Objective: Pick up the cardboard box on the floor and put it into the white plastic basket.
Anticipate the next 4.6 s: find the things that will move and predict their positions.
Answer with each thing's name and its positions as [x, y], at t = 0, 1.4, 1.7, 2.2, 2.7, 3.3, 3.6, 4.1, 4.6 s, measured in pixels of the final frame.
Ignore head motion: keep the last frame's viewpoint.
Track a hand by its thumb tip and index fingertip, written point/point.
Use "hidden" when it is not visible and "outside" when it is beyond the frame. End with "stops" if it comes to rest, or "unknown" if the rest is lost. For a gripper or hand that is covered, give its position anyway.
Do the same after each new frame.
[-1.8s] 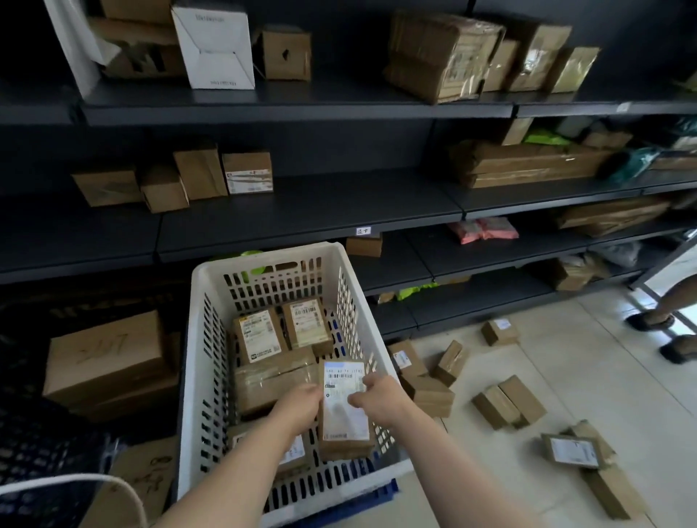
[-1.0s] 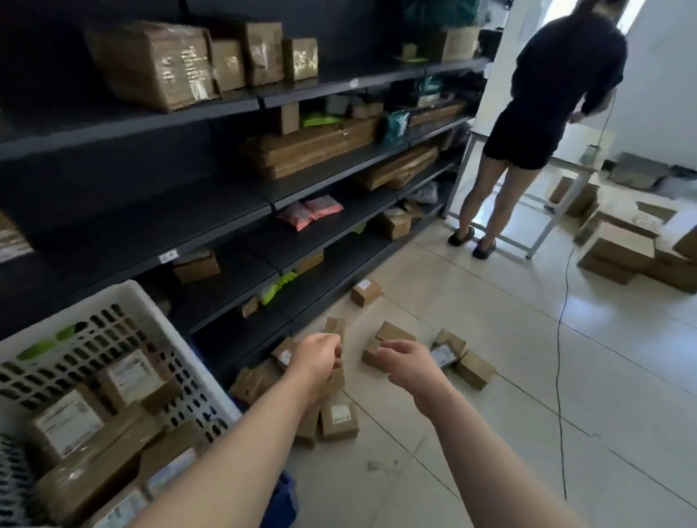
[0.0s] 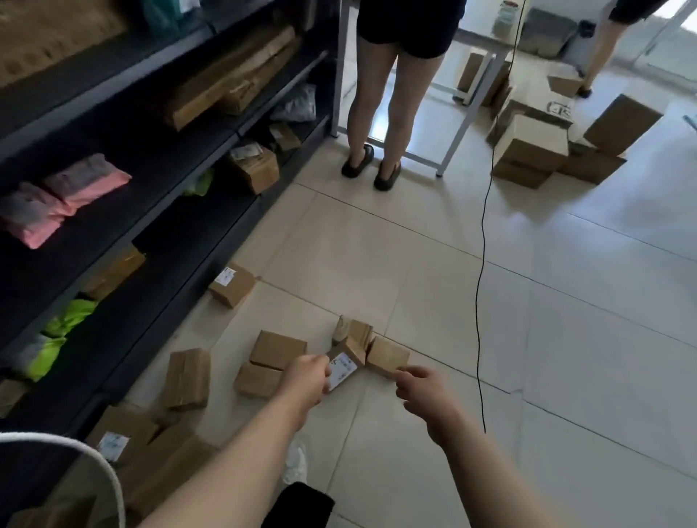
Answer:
taped cardboard box with yellow-marked label: [353, 332] [382, 323] [392, 346] [390, 353] [390, 353] [388, 364] [388, 369] [393, 367] [391, 353]
small cardboard box with blue-marked label: [388, 357] [388, 357] [388, 357] [383, 370] [398, 329] [401, 336] [399, 337] [399, 337] [399, 327]
left hand: [323, 361]/[331, 370] [371, 306]/[372, 311] [381, 323]/[381, 331] [383, 326]/[383, 337] [381, 332]/[388, 327] [384, 342]/[384, 332] [380, 348]/[383, 342] [382, 345]/[384, 341] [384, 331]/[388, 330]
right hand: [393, 376]/[390, 374] [403, 313]/[399, 314] [413, 333]/[412, 340] [414, 339]/[401, 354] [412, 344]/[409, 334] [408, 353]/[414, 345] [411, 362]/[408, 355] [417, 360]/[413, 359] [412, 339]/[408, 335]

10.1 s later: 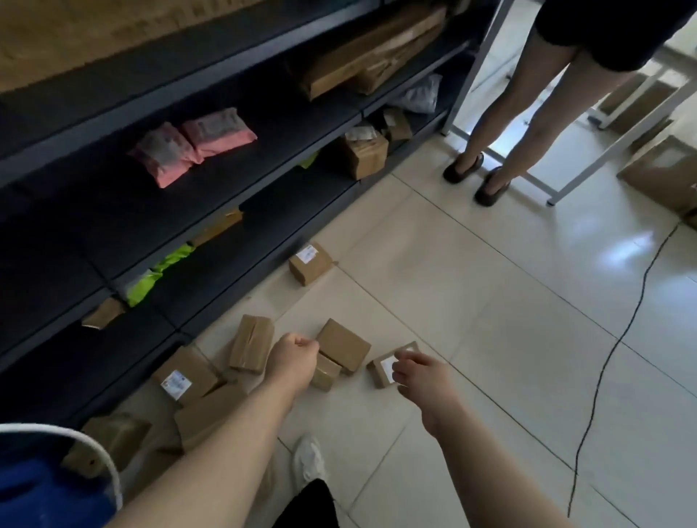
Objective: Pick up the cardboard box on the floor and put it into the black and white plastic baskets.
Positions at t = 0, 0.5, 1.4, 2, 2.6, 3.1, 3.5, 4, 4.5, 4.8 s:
creased cardboard box with blue-edged label: [343, 345] [343, 345] [350, 330] [378, 329] [382, 336] [382, 336] [388, 332] [388, 347] [386, 348] [391, 354]
left hand: [313, 342]/[314, 346] [319, 332]/[312, 331] [327, 323]/[331, 327] [364, 333]/[364, 331] [373, 370]/[379, 378] [363, 364]/[369, 368] [356, 327]/[363, 330] [356, 341]/[358, 334] [353, 340]/[356, 339] [363, 347]/[368, 346]
right hand: [399, 369]/[392, 358] [367, 354]/[363, 357] [374, 323]/[372, 317] [401, 322]/[397, 314] [422, 356]/[419, 361] [419, 357]/[420, 352] [420, 327]/[411, 330] [419, 342]/[412, 336] [424, 334]/[413, 336] [422, 344]/[415, 343]

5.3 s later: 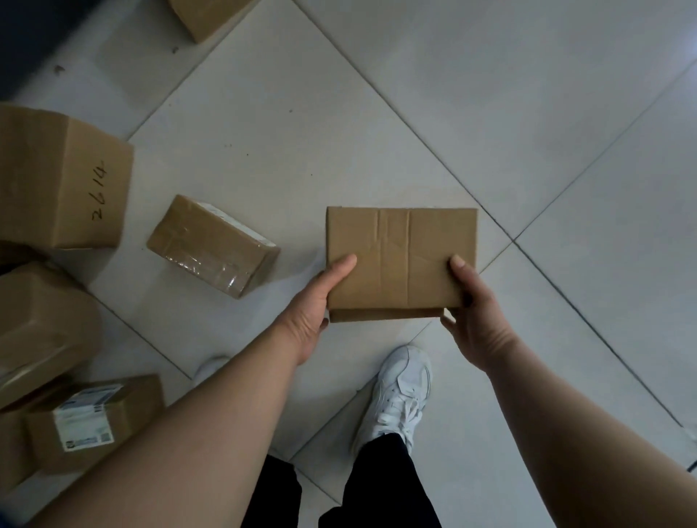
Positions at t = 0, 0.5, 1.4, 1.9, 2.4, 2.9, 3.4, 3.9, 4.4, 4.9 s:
creased cardboard box with blue-edged label: [401, 258] outside hidden hidden hidden hidden hidden hidden hidden hidden

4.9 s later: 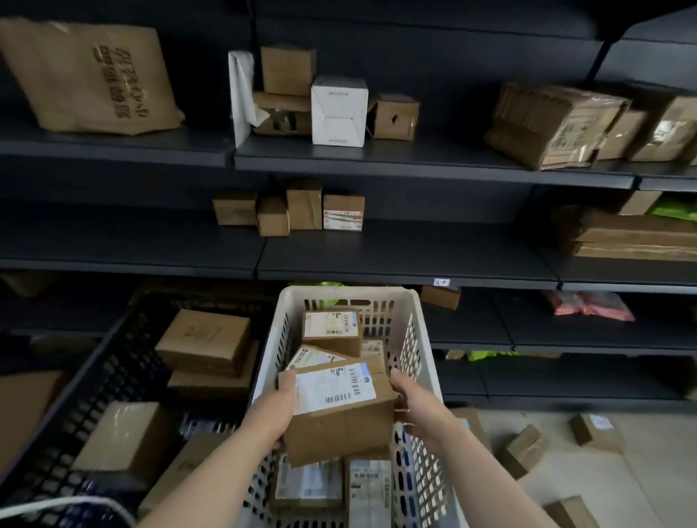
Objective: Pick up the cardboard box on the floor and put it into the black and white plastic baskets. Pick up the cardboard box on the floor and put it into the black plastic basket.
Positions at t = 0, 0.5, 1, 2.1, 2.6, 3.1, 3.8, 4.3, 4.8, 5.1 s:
creased cardboard box with blue-edged label: [338, 408] [328, 427] [314, 431] stops
cardboard box with label and handwritten number: [488, 480] [488, 480] [488, 480] [488, 480] [488, 480] [495, 483] [512, 485] [507, 491] stops
cardboard box marked 2612: hidden hidden hidden [438, 483] [438, 483] [438, 483] [438, 483] [438, 483] [435, 490] [462, 476]
left hand: [291, 360]/[296, 392] [293, 392]/[289, 416] [436, 463]/[440, 486] [539, 505]/[549, 521] [484, 460]/[488, 471] [469, 458]/[463, 464] [478, 474]/[486, 487] [453, 482]/[449, 486] [418, 472]/[407, 462] [437, 454]/[429, 453]
right hand: [390, 368]/[377, 386] [377, 396]/[372, 404] [513, 502]/[499, 491] outside [546, 488]/[539, 489] [520, 476]/[517, 483] [550, 488]/[543, 492] [516, 499]/[509, 495] [460, 503]/[457, 509] [491, 481]/[491, 482]

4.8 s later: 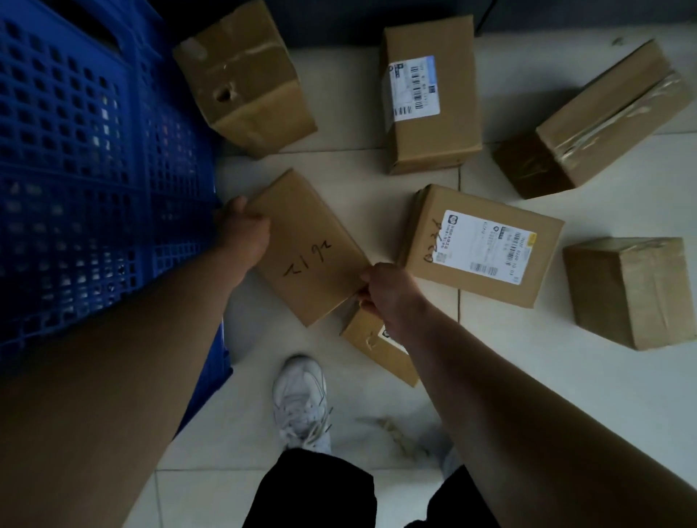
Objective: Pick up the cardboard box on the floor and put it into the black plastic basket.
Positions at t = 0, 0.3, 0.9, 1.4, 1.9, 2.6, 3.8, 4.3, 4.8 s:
cardboard box marked 2612: [305, 247] [351, 232] [504, 249] [526, 228] hidden hidden hidden hidden hidden
left hand: [261, 215]/[242, 192] [266, 176]/[258, 172] [402, 212]/[406, 234] [442, 178]/[471, 198] unknown
right hand: [359, 271]/[357, 275] [437, 245]/[443, 242] [647, 254]/[613, 255] [643, 238]/[564, 234] unknown

